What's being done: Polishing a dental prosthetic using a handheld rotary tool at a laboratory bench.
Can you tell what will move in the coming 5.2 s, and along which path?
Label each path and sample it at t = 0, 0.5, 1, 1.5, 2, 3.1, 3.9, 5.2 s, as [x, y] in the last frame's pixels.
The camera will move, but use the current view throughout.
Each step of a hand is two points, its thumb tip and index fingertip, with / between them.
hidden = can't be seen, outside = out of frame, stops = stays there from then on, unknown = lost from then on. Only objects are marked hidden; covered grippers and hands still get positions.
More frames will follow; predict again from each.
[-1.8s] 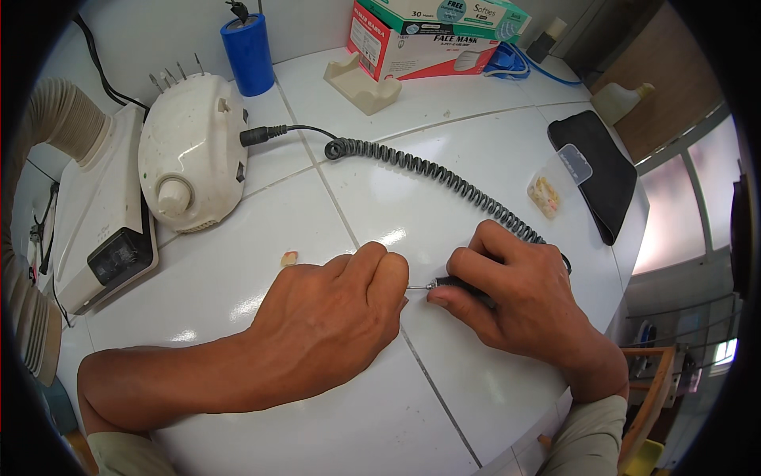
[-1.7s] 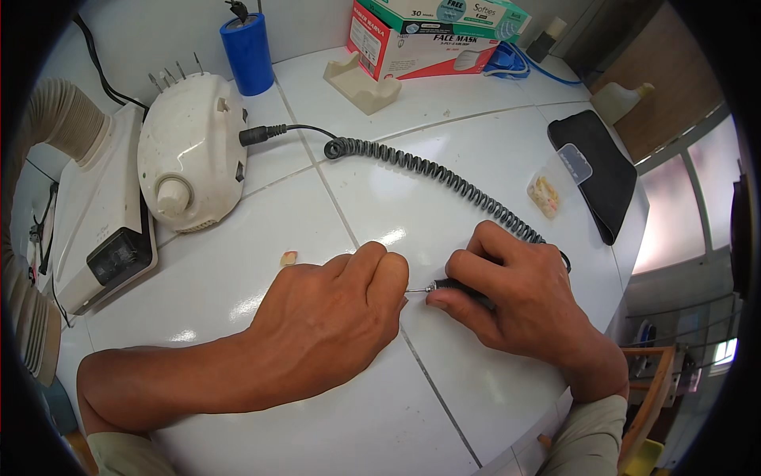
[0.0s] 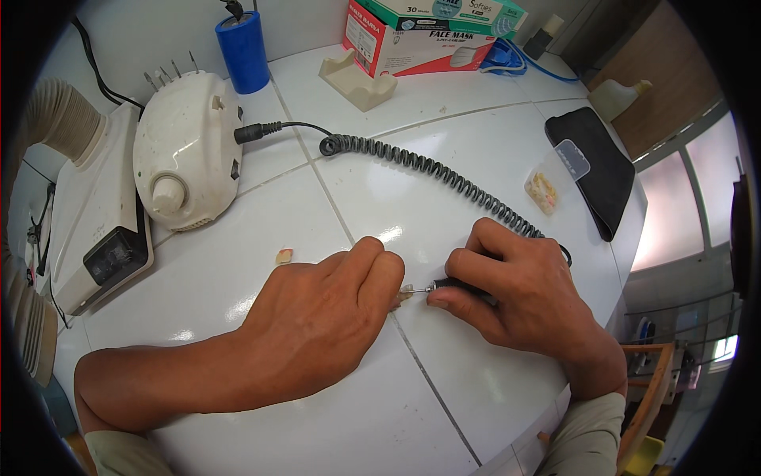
small beige dental prosthetic: [404, 293] [404, 290] [405, 288] [399, 294] [400, 287] [400, 289] [401, 303] [395, 309]
left hand: [387, 299]/[372, 288] [385, 301]/[370, 288] [378, 296]/[372, 280] [367, 302]/[378, 284] [364, 304]/[388, 273] [370, 308]/[374, 285] [374, 322]/[402, 283] [364, 304]/[375, 290]

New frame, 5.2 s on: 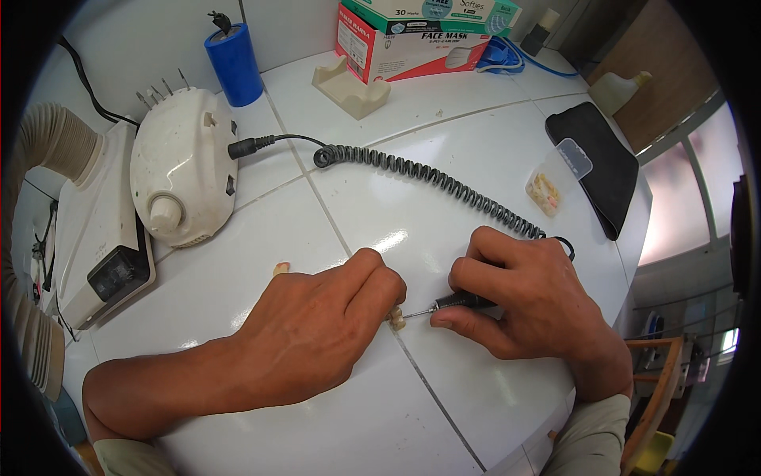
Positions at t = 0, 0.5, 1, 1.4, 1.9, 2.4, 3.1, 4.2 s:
left hand: [366, 313]/[376, 300] [361, 320]/[386, 300] [359, 322]/[390, 303] [357, 325]/[390, 305] [365, 320]/[389, 303] stops

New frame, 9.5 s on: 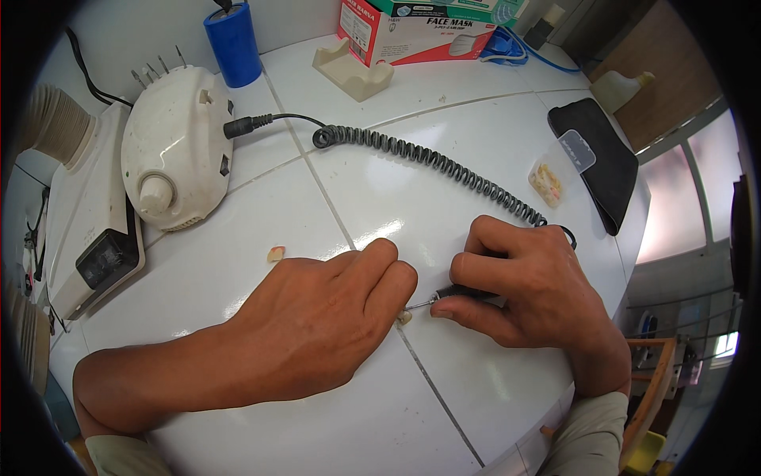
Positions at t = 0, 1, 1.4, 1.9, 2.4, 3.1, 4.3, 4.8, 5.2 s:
black rotary handpiece with coiled cord: [467, 292] [465, 294] [464, 295] [470, 290] [472, 286] [474, 287] [475, 291] [477, 292] [478, 280]
left hand: [368, 308]/[383, 293] [367, 309]/[383, 295] [364, 309]/[383, 296] [363, 309]/[382, 296] [381, 314]/[371, 303] [383, 316]/[372, 308] [380, 317]/[380, 305] [372, 331]/[399, 308] [376, 315]/[386, 295]

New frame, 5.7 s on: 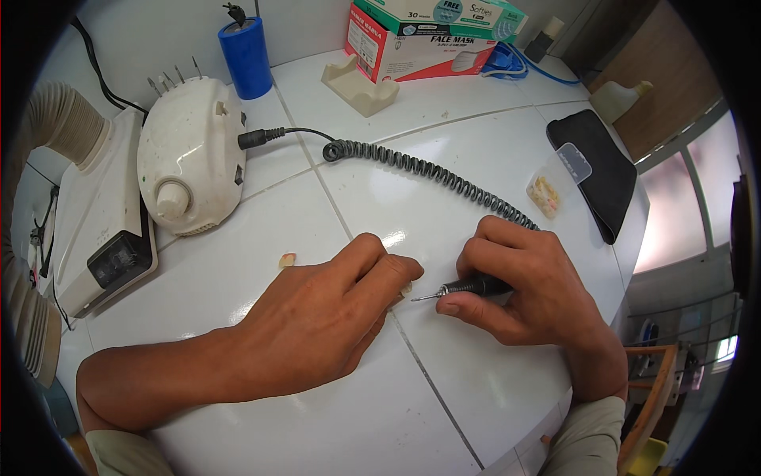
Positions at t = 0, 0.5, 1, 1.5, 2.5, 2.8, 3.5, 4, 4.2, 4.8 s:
black rotary handpiece with coiled cord: [478, 284] [476, 285] [476, 285] [475, 292] [471, 298] [469, 299] [466, 308] stops
small beige dental prosthetic: [407, 289] [398, 292] [405, 295] [406, 304] [410, 317] [409, 323] [411, 328] stops
left hand: [371, 303]/[405, 273] [365, 298]/[388, 283] [369, 305]/[385, 287] [372, 310]/[377, 302] [371, 317]/[390, 309] [370, 320]/[389, 309] [362, 330]/[397, 320] [358, 332]/[399, 321] stops
right hand: [439, 310]/[472, 278] [438, 311]/[472, 279] [438, 311]/[473, 279] [438, 319]/[475, 287] [438, 327]/[467, 295] [436, 326]/[464, 295] [436, 335]/[467, 304] stops

